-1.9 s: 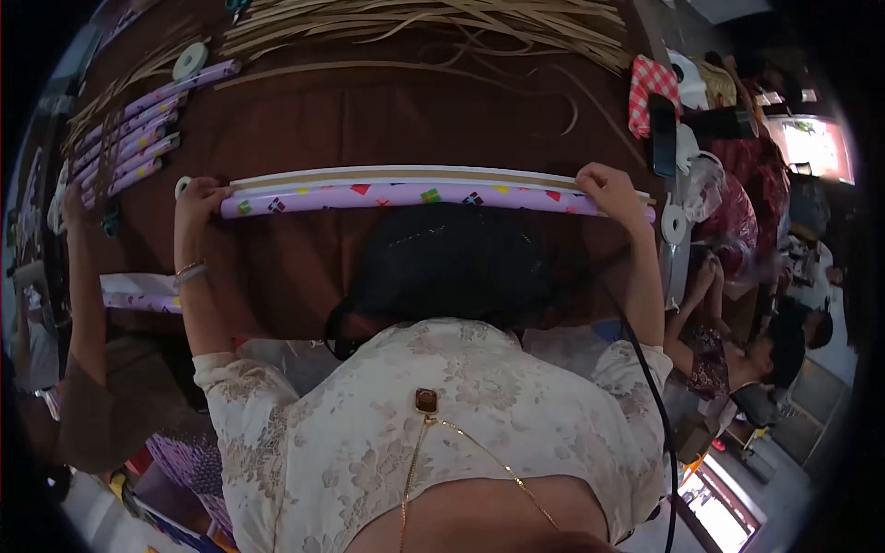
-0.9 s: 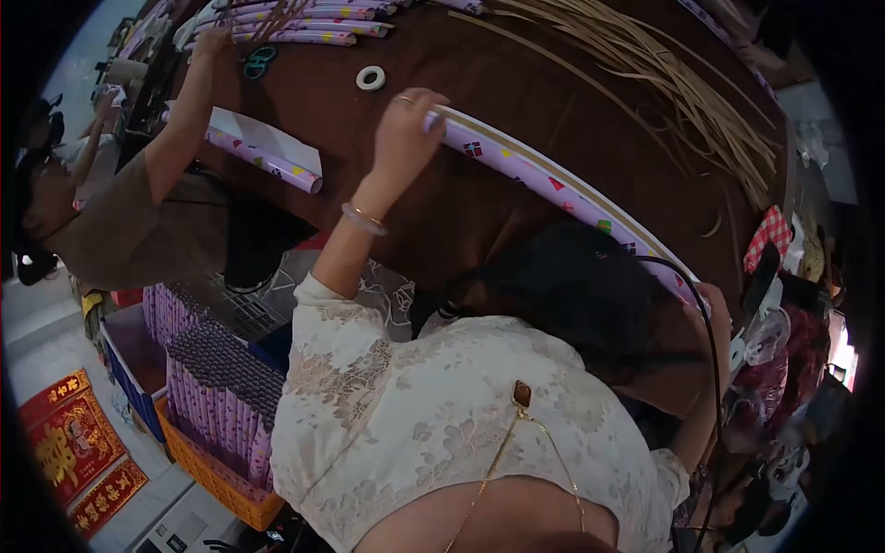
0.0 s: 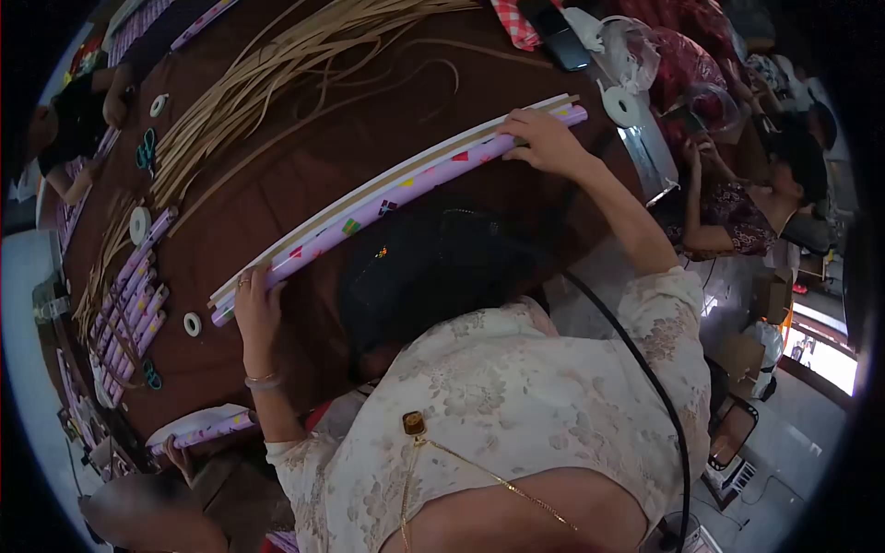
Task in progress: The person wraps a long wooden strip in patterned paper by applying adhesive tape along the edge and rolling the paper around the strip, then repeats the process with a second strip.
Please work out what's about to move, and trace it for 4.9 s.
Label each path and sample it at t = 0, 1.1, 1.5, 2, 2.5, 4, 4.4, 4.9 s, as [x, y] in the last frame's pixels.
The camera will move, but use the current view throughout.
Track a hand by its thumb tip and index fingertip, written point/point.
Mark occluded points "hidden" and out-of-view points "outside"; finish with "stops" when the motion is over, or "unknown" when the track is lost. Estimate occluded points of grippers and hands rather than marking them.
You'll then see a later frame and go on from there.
purple patterned paper roll: [394, 196] [372, 218] [366, 219] [394, 202] [412, 189] [393, 178] [403, 173] [392, 179]
long thin wooden strip: [387, 185] [365, 204] [359, 208] [390, 192] hidden hidden hidden hidden
left hand: [277, 283]/[265, 265] [280, 289]/[261, 272] [278, 290]/[263, 277] [285, 286]/[264, 268] [278, 287]/[260, 267] [269, 252]/[269, 240] stops
right hand: [509, 157]/[503, 135] [519, 158]/[510, 132] [520, 154]/[511, 131] [518, 158]/[510, 133] [510, 166]/[505, 128] [504, 126]/[500, 113] [480, 170]/[462, 138] [549, 131]/[552, 94]

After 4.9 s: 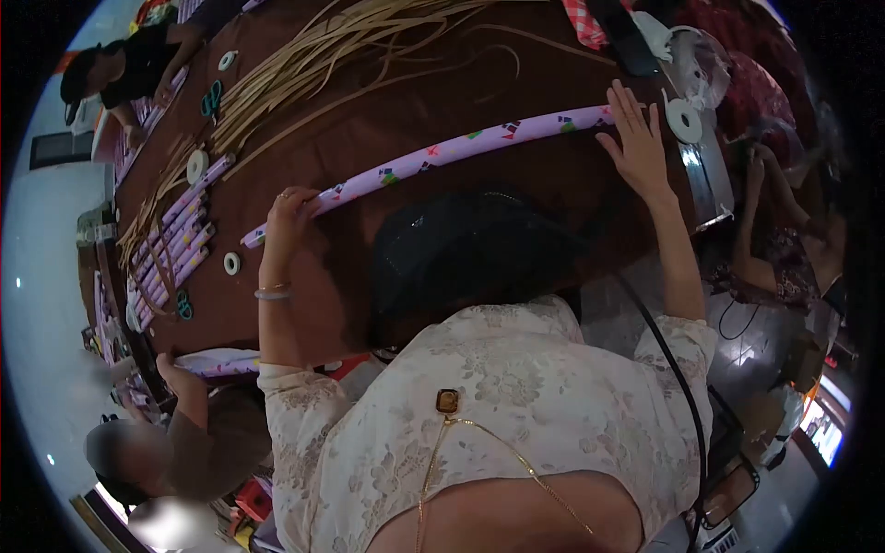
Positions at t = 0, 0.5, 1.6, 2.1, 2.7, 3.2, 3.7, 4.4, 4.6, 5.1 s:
purple patterned paper roll: [440, 153] [418, 161] [384, 173] [393, 175] [377, 179] [340, 191] [389, 171] [433, 147] [423, 154] [360, 84]
left hand: [313, 202]/[313, 193] [313, 202]/[314, 192] [314, 207]/[312, 194] [390, 175]/[377, 139] [351, 181]/[309, 152] [253, 237]/[222, 232] [249, 250]/[222, 252] [323, 209]/[310, 182] [322, 210]/[307, 184] [290, 139]/[277, 124]
right hand: [604, 131]/[610, 92] [559, 140]/[537, 122] [498, 144]/[463, 138] [472, 156]/[430, 147] [475, 153]/[432, 144] [476, 151]/[433, 145] [479, 146]/[432, 149] [584, 136]/[567, 102] [640, 121]/[644, 85] [513, 44]/[487, 23]

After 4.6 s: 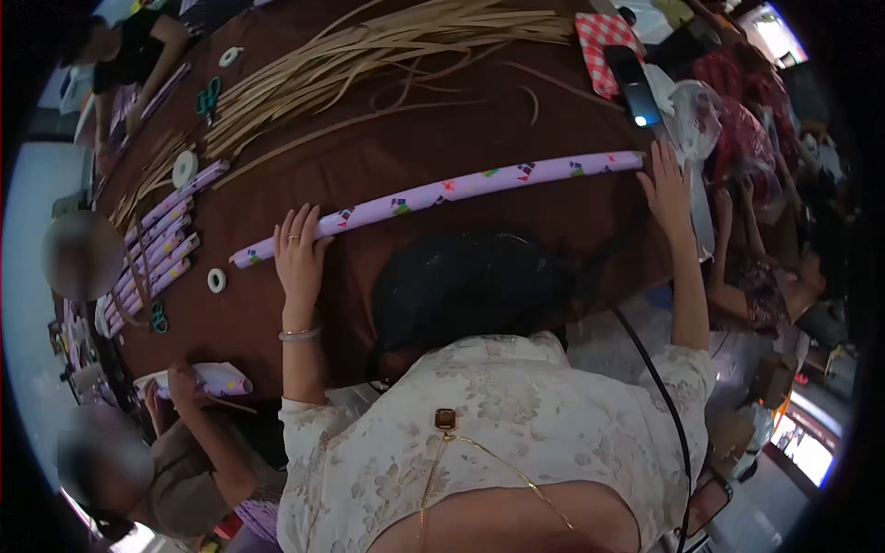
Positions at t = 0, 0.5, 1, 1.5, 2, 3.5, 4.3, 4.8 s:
purple patterned paper roll: [442, 191] [390, 106] [381, 92] [348, 99] stops
left hand: [326, 235]/[315, 207] [297, 154]/[284, 136] [277, 172]/[264, 149] [271, 237]/[256, 220] [424, 472]/[419, 479] [447, 421]/[430, 413] [446, 380]/[433, 374] [413, 401]/[407, 394]
right hand: [642, 173]/[651, 142] [538, 88]/[518, 64] [548, 132]/[530, 113] [573, 260]/[573, 219] [459, 340]/[456, 319] [458, 402]/[449, 401] [474, 398]/[468, 397] [466, 404]/[459, 400]

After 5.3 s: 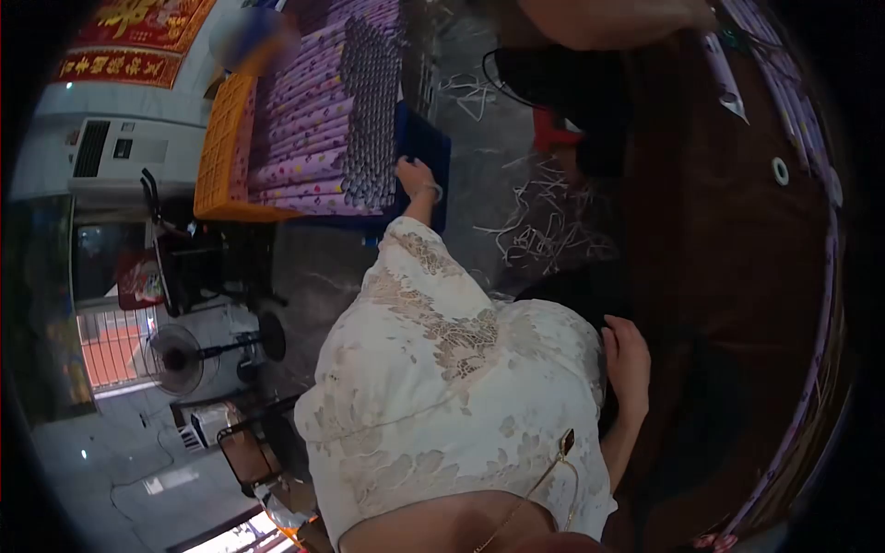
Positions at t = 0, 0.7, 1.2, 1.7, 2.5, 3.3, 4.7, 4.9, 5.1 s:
purple patterned paper roll: hidden [294, 189] [359, 108] hidden hidden [753, 453] [717, 467] [720, 461] [715, 455]
left hand: [417, 158]/[405, 158] [336, 177]/[326, 184] [451, 82]/[448, 82] [758, 227]/[779, 199] [774, 342]/[785, 352] [800, 265]/[808, 272] [750, 363]/[764, 369] [751, 365]/[765, 375] [752, 367]/[765, 379]
right hand: [608, 331]/[610, 319] [625, 322]/[624, 315] [623, 325]/[621, 315] [644, 480]/[655, 468] unknown

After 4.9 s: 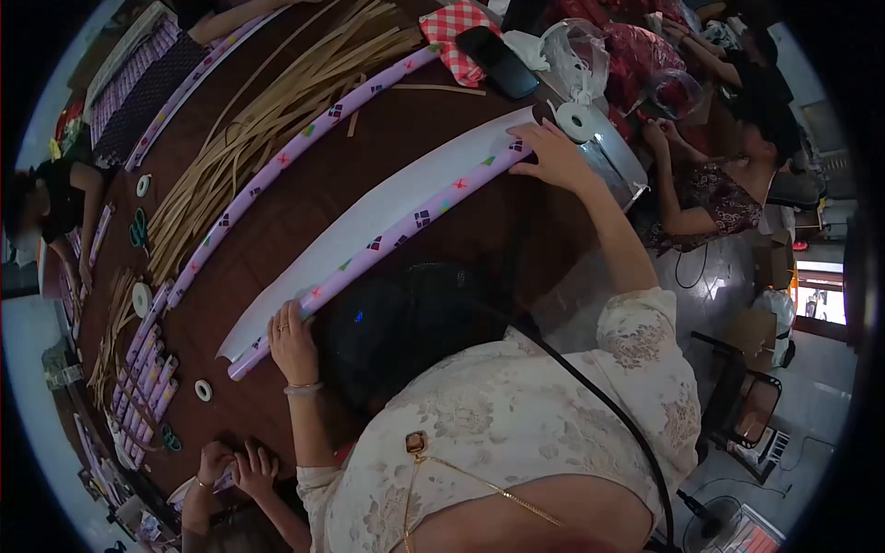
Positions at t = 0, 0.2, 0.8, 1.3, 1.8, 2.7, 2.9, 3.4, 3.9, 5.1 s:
purple patterned paper roll: [384, 238] [388, 236] [384, 240] [337, 276] [329, 286] [326, 291] stops
large white tape roll: [575, 122] [575, 118] [574, 105] [303, 248] [310, 258] [310, 270] [312, 270] [312, 268] [313, 273] [318, 273]
left hand: [305, 318]/[292, 300] [304, 317]/[293, 297] [312, 317]/[299, 298] [314, 317]/[297, 300] [314, 323]/[295, 308] [311, 318]/[290, 304] [300, 319]/[279, 307] [268, 302]/[265, 302] [227, 346]/[225, 346] [229, 343]/[227, 347]
right hand: [514, 167]/[515, 136] [549, 142]/[556, 123] [589, 111]/[561, 103] [288, 233]/[280, 260] [295, 252]/[297, 268] [289, 267]/[290, 275] [291, 268]/[297, 278] [297, 270]/[312, 279] [285, 270]/[313, 286] [293, 274]/[314, 284]

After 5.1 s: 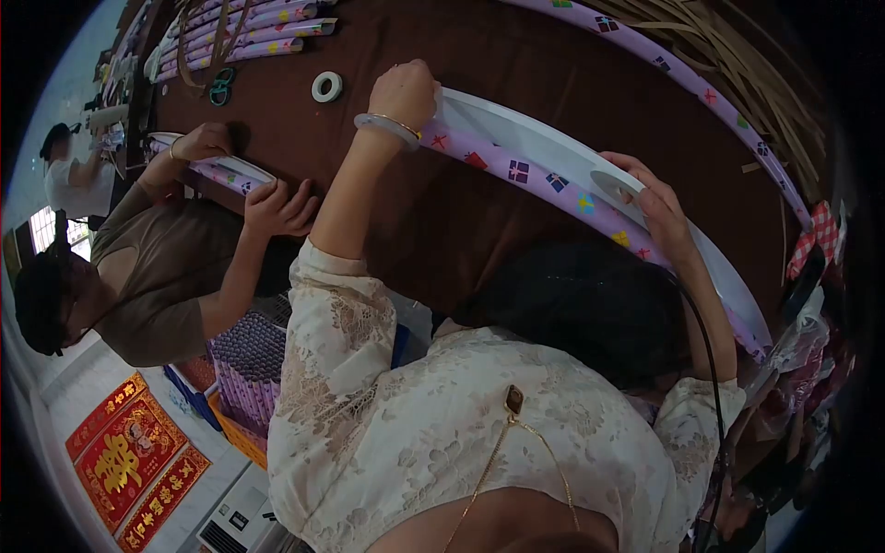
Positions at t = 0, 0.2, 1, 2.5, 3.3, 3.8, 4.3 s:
purple patterned paper roll: [592, 196] [592, 195] [608, 207] [607, 211] [606, 211] [599, 198] [621, 214]
large white tape roll: [621, 194] [621, 192] [705, 254] [703, 240] [696, 234] [693, 229] [688, 223]
left hand: [432, 85]/[423, 84] [432, 83]/[422, 83] [432, 83]/[421, 84] [440, 86]/[427, 84] [442, 87]/[430, 85] [438, 87]/[404, 80] [622, 166]/[618, 160]
right hand: [644, 196]/[621, 207] [644, 196]/[620, 206] [712, 251]/[707, 260] [699, 235]/[716, 244] [698, 231]/[712, 238] [697, 227]/[710, 234] [693, 225]/[706, 229]

